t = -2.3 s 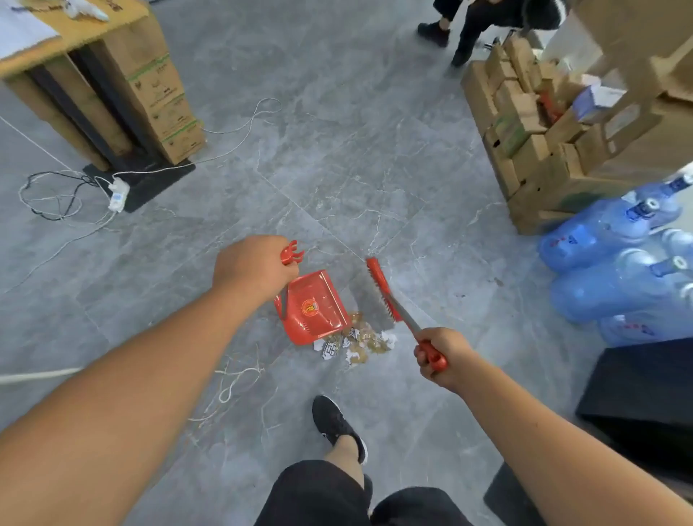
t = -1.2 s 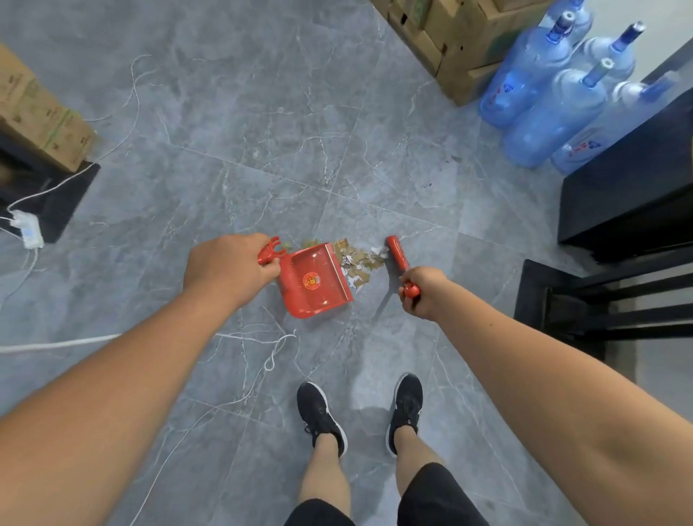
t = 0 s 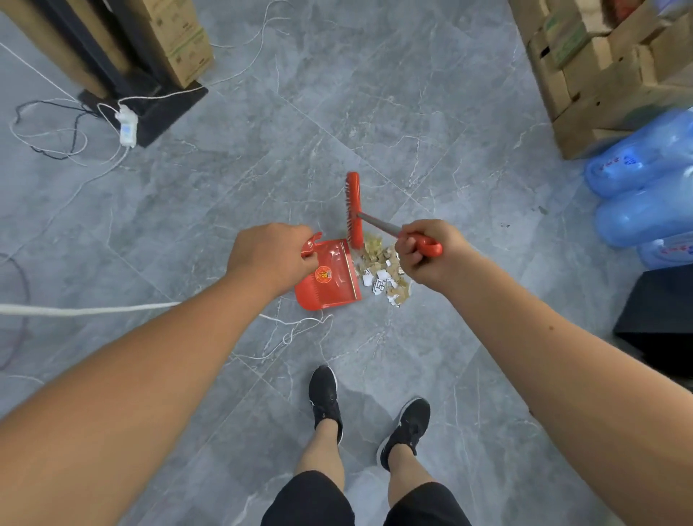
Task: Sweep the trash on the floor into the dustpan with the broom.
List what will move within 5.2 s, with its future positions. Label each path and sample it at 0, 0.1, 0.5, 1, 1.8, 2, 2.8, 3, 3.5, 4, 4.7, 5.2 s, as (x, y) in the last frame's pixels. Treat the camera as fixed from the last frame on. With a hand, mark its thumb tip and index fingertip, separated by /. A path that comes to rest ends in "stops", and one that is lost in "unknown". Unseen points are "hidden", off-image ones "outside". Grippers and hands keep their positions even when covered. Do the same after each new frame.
red broom with metal handle: (363, 216) (347, 209) (320, 218) (329, 241) (395, 256) (419, 261) (478, 263) (482, 254) (510, 251) (478, 265) (454, 273) (457, 279)
red long-handled dustpan: (325, 275) (320, 276) (285, 284) (282, 283) (360, 268) (387, 270) (434, 274) (434, 272) (422, 275) (411, 276) (408, 273) (403, 277)
pile of cardboard and paper scraps: (382, 271) (382, 271) (382, 271) (382, 271) (382, 271) (382, 271) (382, 271) (382, 271) (382, 271) (382, 271) (439, 285) (443, 293)
left hand: (317, 250)/(302, 251) (313, 252)/(296, 253) (278, 258)/(261, 259) (271, 250)/(255, 253) (342, 237)/(327, 239) (370, 236)/(357, 237) (416, 240)/(404, 241) (418, 234)/(403, 234) (406, 244)/(393, 243) (392, 249)/(378, 246) (386, 243)/(372, 244) (386, 245)/(371, 244)
right hand: (400, 238)/(408, 234) (388, 229)/(397, 228) (355, 232)/(363, 232) (364, 239)/(364, 237) (434, 268)/(429, 266) (458, 277)/(450, 276) (521, 267)/(503, 271) (524, 257)/(506, 260) (507, 284)/(516, 281) (474, 313)/(478, 311) (485, 348)/(474, 340) (499, 346)/(489, 337)

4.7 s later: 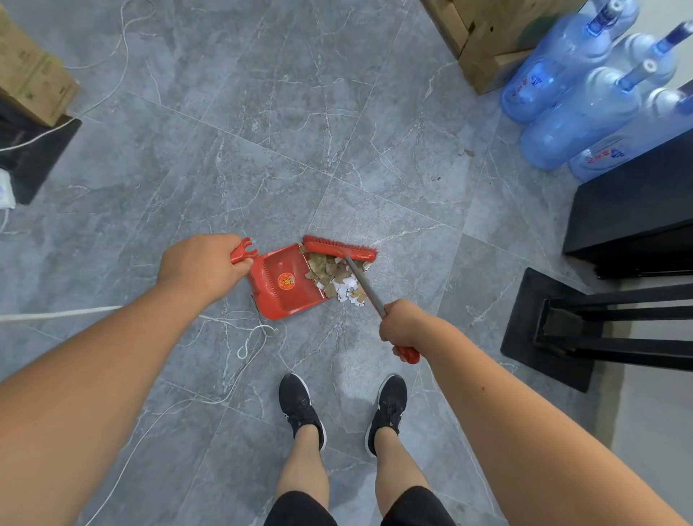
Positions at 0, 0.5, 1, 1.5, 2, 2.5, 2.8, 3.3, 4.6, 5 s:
red broom with metal handle: (350, 260) (345, 269) (373, 268) (373, 300) (330, 317) (315, 327) (340, 299) (311, 272) (367, 326) (314, 328)
red long-handled dustpan: (286, 281) (282, 286) (282, 290) (288, 312) (285, 315) (283, 323) (286, 323) (267, 335) (276, 329) (276, 321)
pile of cardboard and paper scraps: (338, 278) (334, 297) (328, 309) (316, 314) (280, 331) (278, 341) (278, 342) (257, 353) (266, 355) (271, 341)
left hand: (250, 256)/(232, 263) (250, 259)/(233, 263) (247, 268)/(224, 274) (254, 282)/(239, 281) (255, 292)/(234, 300) (253, 295)/(228, 308) (245, 301)/(222, 316) (203, 321)/(181, 333) (234, 308)/(211, 313) (240, 294)/(227, 292)
right hand: (397, 332)/(389, 324) (401, 330)/(394, 322) (406, 325)/(405, 324) (372, 354)/(367, 347) (333, 394)/(335, 387) (331, 402)/(336, 399) (346, 386)/(340, 376) (351, 345)/(343, 327) (352, 406)/(350, 399) (311, 420)/(310, 409)

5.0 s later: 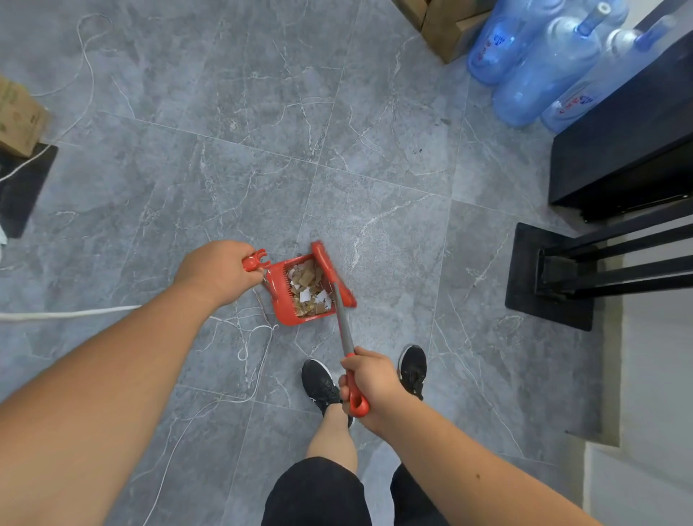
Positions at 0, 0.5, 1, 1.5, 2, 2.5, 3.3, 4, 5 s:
red broom with metal handle: (336, 291) (356, 283) (335, 301) (364, 291) (296, 309) (310, 302) (322, 292) (276, 319) (287, 325)
red long-handled dustpan: (299, 290) (300, 288) (297, 293) (285, 304) (268, 311) (263, 310) (242, 319) (234, 325) (231, 331)
pile of cardboard and paper scraps: (309, 289) (309, 286) (307, 293) (294, 302) (277, 309) (272, 309) (251, 317) (243, 321) (239, 328)
left hand: (261, 269)/(249, 269) (261, 270)/(249, 272) (268, 271)/(247, 277) (238, 293)/(213, 303) (225, 298)/(204, 307) (224, 300)/(208, 307) (180, 327)/(168, 336) (180, 318)/(170, 331) (177, 332)/(162, 346)
right hand: (348, 372)/(345, 364) (351, 366)/(348, 357) (342, 387)/(344, 368) (362, 372)/(364, 355) (318, 400)/(318, 389) (317, 396)/(311, 388) (336, 383)/(331, 372) (322, 411)/(318, 400) (333, 427)/(334, 418)

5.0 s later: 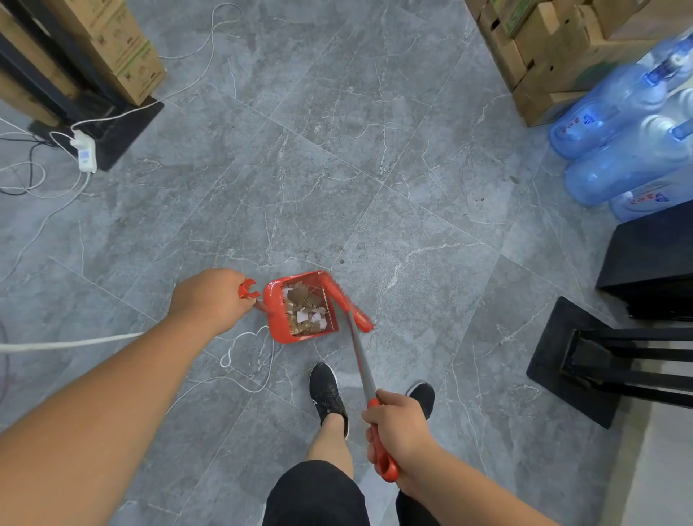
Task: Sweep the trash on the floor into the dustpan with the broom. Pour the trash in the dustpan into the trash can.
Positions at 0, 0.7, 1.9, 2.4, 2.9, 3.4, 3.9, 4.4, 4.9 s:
red broom with metal handle: (352, 319) (350, 305) (491, 307) (652, 448) outside outside outside outside outside
red long-handled dustpan: (298, 308) (311, 326) (450, 287) (588, 397) outside outside outside outside outside
pile of cardboard and paper scraps: (305, 308) (319, 325) (452, 290) (589, 403) outside outside outside outside outside
left hand: (254, 293)/(238, 301) (266, 333)/(254, 346) (400, 253)/(382, 250) (556, 341)/(534, 330) outside/(675, 474) outside outside outside outside
right hand: (371, 426)/(376, 417) (375, 386)/(368, 384) (508, 398)/(513, 394) outside outside outside outside outside outside

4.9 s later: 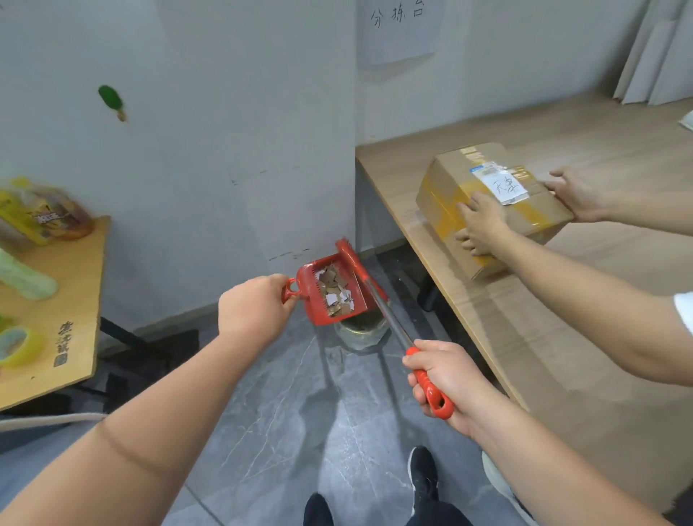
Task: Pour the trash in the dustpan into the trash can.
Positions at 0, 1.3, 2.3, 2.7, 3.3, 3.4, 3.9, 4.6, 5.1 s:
red broom with metal handle: (371, 290) (366, 306) (369, 311) (373, 317) (374, 317) (372, 318) (371, 317) (367, 312) (362, 301)
red long-handled dustpan: (329, 289) (325, 282) (327, 288) (332, 288) (334, 290) (334, 291) (334, 283) (328, 275) (325, 267)
pile of cardboard and paper scraps: (335, 291) (333, 291) (334, 297) (339, 296) (342, 301) (341, 303) (343, 301) (341, 315) (360, 314)
left hand: (292, 286)/(276, 301) (289, 314)/(299, 317) (293, 320)/(303, 321) (297, 324)/(309, 322) (301, 333)/(309, 333) (305, 330)/(312, 331) (306, 322)/(313, 324) (306, 313)/(310, 316) (299, 296)/(310, 297)
right hand: (407, 365)/(414, 358) (370, 406)/(372, 388) (363, 406)/(375, 380) (367, 409)/(369, 388) (365, 411)/(377, 397) (361, 412)/(374, 398) (359, 406)/(364, 391) (357, 399)/(371, 377) (352, 379)/(363, 372)

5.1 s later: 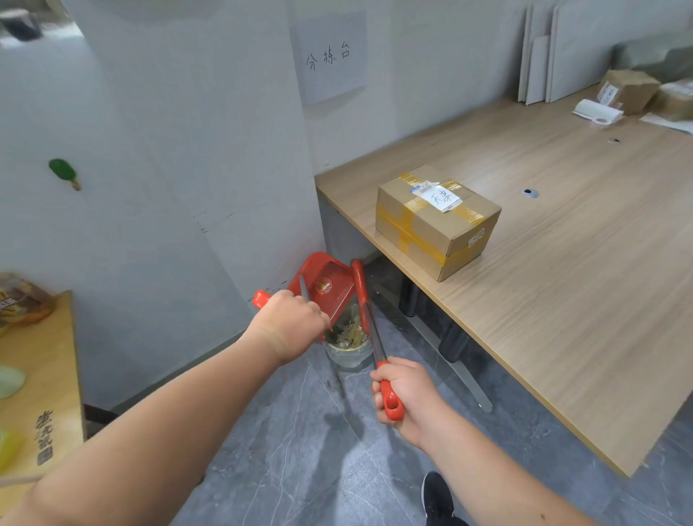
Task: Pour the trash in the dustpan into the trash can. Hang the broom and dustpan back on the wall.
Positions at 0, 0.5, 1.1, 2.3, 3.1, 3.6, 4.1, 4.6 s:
red broom with metal handle: (365, 309) (359, 317) (314, 310) (257, 225) (173, 256) (69, 299) (68, 292) (110, 254)
red long-handled dustpan: (323, 286) (319, 296) (283, 317) (234, 279) (201, 329) (101, 373) (92, 352) (127, 305)
left hand: (305, 319)/(314, 319) (300, 307)/(307, 307) (270, 252)/(259, 257) (248, 163)/(215, 172) (144, 193)/(125, 206) (62, 236)/(50, 243) (69, 245)/(58, 256) (110, 227)/(103, 238)
right hand: (373, 383)/(382, 374) (364, 382)/(370, 374) (288, 264)/(286, 285) (177, 115)/(210, 139) (75, 158)/(108, 174) outside/(7, 221) (8, 226)/(27, 233) (69, 214)/(83, 218)

